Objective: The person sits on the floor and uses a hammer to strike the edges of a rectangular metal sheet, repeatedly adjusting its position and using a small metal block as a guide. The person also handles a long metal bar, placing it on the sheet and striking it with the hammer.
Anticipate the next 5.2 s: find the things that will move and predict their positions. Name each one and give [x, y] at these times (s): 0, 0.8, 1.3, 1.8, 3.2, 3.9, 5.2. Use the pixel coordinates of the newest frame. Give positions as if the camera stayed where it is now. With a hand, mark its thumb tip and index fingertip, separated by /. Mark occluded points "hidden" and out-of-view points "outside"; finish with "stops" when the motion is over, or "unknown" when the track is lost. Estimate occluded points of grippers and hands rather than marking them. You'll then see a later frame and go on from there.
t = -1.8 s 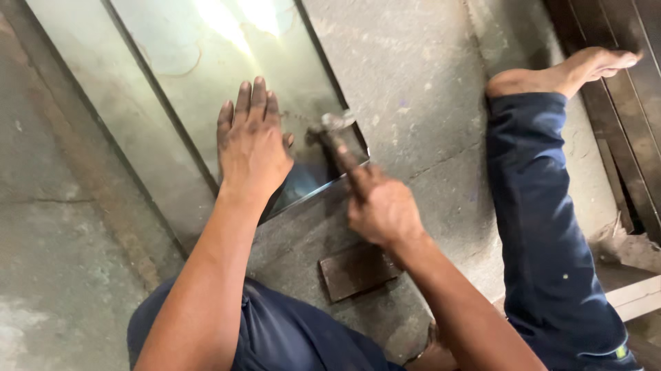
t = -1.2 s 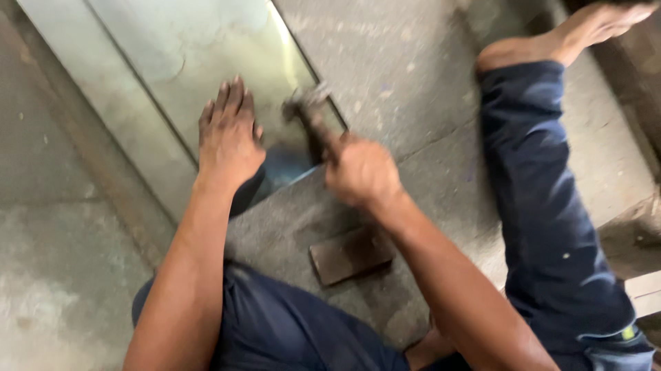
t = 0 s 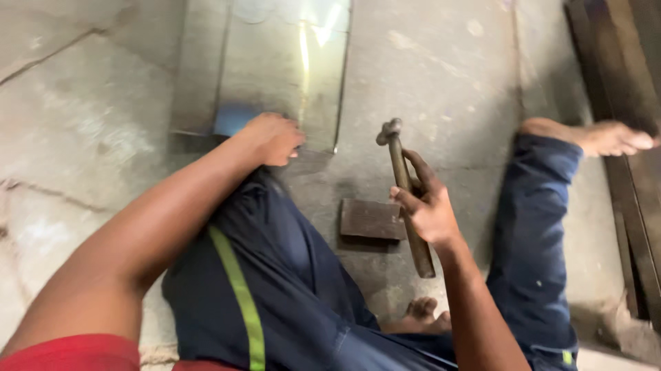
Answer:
ball-peen hammer with wooden handle: [406, 191] [352, 177] [408, 210] [397, 206] [109, 130] [152, 27] [400, 25]
rectangular metal sheet with folded edges: [271, 62] [241, 41] outside outside [218, 12] [211, 23] [220, 41]
left hand: [292, 157]/[292, 147] [279, 155]/[281, 146] [295, 82]/[272, 71] [265, 72]/[261, 62] [308, 76]/[305, 66] [300, 90]/[300, 76] [285, 111]/[286, 102]
right hand: [394, 192]/[405, 153] [351, 190]/[348, 149] [398, 204]/[412, 176] [390, 201]/[410, 171] [118, 135]/[80, 128] [185, 49]/[132, 19] [398, 34]/[387, 28]

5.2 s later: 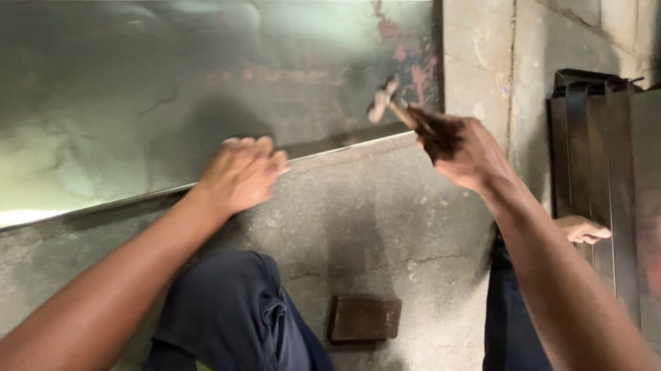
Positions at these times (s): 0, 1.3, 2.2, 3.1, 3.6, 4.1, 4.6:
ball-peen hammer with wooden handle: [421, 126] [413, 298] [396, 183] [390, 177] [392, 184] [390, 215] [370, 226]
rectangular metal sheet with folded edges: [207, 82] [169, 123] [211, 125] [235, 117] [232, 120] [202, 114] [215, 116]
left hand: [272, 176]/[274, 166] [326, 196]/[318, 165] [351, 152]/[342, 101] [350, 123]/[344, 95] [341, 119]/[340, 98] [360, 136]/[362, 108] [357, 120]/[350, 112]
right hand: [419, 137]/[405, 121] [412, 286]/[415, 268] [413, 174]/[412, 160] [408, 169]/[407, 153] [405, 173]/[408, 153] [398, 204]/[401, 180] [377, 212]/[380, 191]

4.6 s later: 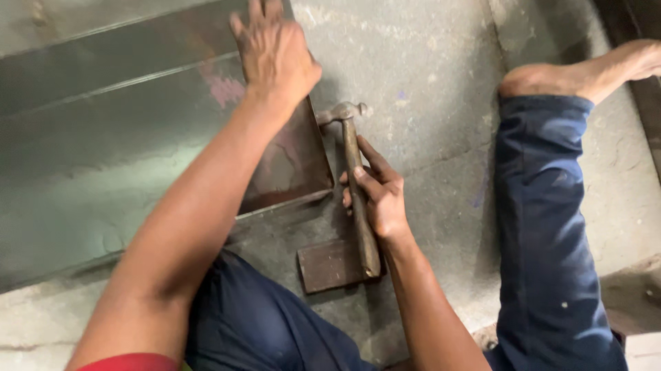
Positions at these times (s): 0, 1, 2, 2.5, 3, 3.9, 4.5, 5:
ball-peen hammer with wooden handle: [356, 185] [371, 176] [340, 134] [342, 154] [341, 163] [371, 197] [367, 214] [376, 230]
rectangular metal sheet with folded edges: [129, 144] [103, 162] [89, 164] [94, 160] [99, 162] [77, 163] [65, 176] [63, 178]
left hand: [299, 59]/[286, 53] [263, 62]/[238, 34] [281, 57]/[246, 62] [282, 52]/[242, 60] [282, 48]/[240, 60] [291, 224]/[265, 194] [273, 219]/[267, 209] [272, 217]/[264, 208]
right hand: [355, 167]/[359, 137] [374, 157]/[376, 125] [341, 117]/[345, 85] [346, 134]/[351, 102] [344, 140]/[349, 109] [377, 181]/[382, 147] [369, 208]/[371, 172] [377, 217]/[376, 184]

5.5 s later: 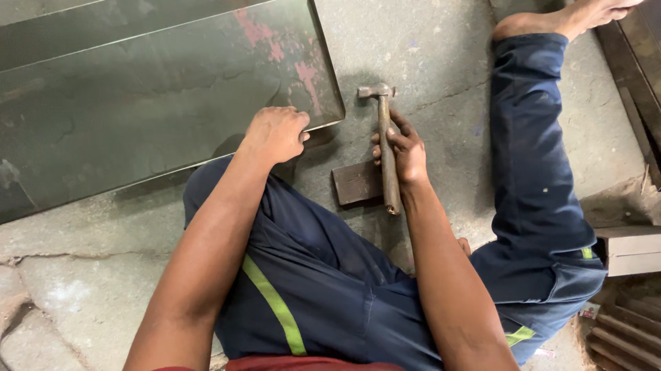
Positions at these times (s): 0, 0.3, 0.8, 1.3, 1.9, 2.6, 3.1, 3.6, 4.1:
ball-peen hammer with wooden handle: [387, 144] [391, 144] [391, 143] [389, 141] [392, 155] [405, 188] [406, 184] [392, 190] [401, 198]
rectangular metal sheet with folded edges: [155, 91] [157, 93] [165, 81] [162, 116] [146, 127] [164, 119] [216, 102] [212, 104] [93, 112]
left hand: [304, 136]/[296, 131] [303, 138]/[296, 133] [306, 122]/[289, 120] [300, 176]/[279, 171] [311, 172]/[284, 164] [320, 170]/[288, 173] [327, 164]/[294, 169] [319, 165]/[287, 170] [314, 171]/[282, 171]
right hand: [391, 130]/[390, 111] [395, 127]/[390, 109] [396, 125]/[390, 109] [390, 122]/[386, 103] [385, 132]/[390, 108] [392, 179]/[411, 139] [393, 173]/[414, 134] [380, 177]/[398, 138] [392, 186]/[407, 147]

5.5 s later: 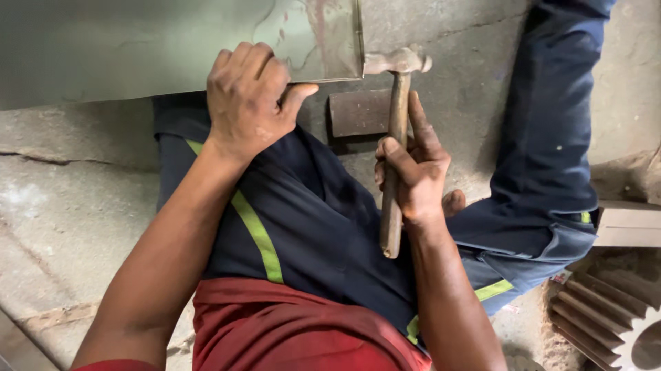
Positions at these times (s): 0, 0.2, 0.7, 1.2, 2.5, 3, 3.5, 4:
ball-peen hammer with wooden handle: [398, 144] [398, 143] [408, 126] [409, 62] [403, 101] [402, 92] stops
rectangular metal sheet with folded edges: [165, 36] [152, 25] outside outside outside outside outside outside
left hand: [322, 88]/[277, 84] [316, 85]/[273, 81] [318, 102]/[281, 99] [316, 97]/[285, 96] [334, 32]/[305, 17] outside outside outside
right hand: [394, 142]/[421, 93] [395, 141]/[422, 96] [399, 108]/[427, 63] [394, 41]/outside [405, 77]/[411, 52] [405, 66]/[412, 44] stops

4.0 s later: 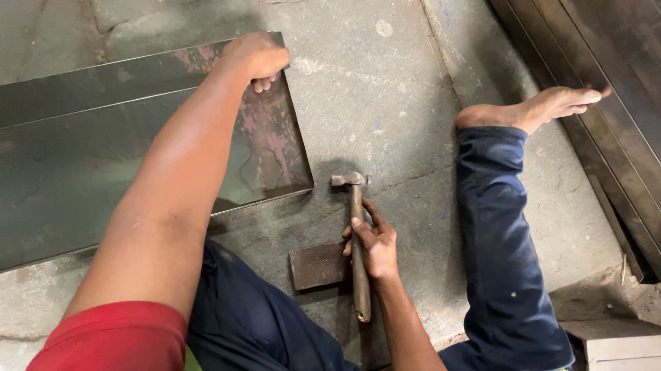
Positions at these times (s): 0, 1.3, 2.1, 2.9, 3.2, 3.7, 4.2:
ball-peen hammer with wooden handle: [358, 241] [359, 225] [361, 220] [365, 221] [361, 221] [361, 213] [358, 215]
rectangular metal sheet with folded edges: [119, 153] [120, 183] [108, 177] stops
small rusty metal block: [321, 267] [321, 267] [328, 280] [262, 182] [259, 81] [265, 85] [267, 95]
left hand: [274, 60]/[270, 78] [306, 127]/[300, 132] [318, 326]/[328, 269] [250, 222]/[230, 165] [255, 113]/[234, 69] [250, 112]/[252, 62] [270, 99]/[252, 70]
right hand: [355, 221]/[362, 199] [356, 208]/[357, 193] [363, 206]/[358, 191] [364, 206]/[360, 190] [361, 205]/[359, 190] [362, 200]/[362, 186] [358, 195]/[356, 185]

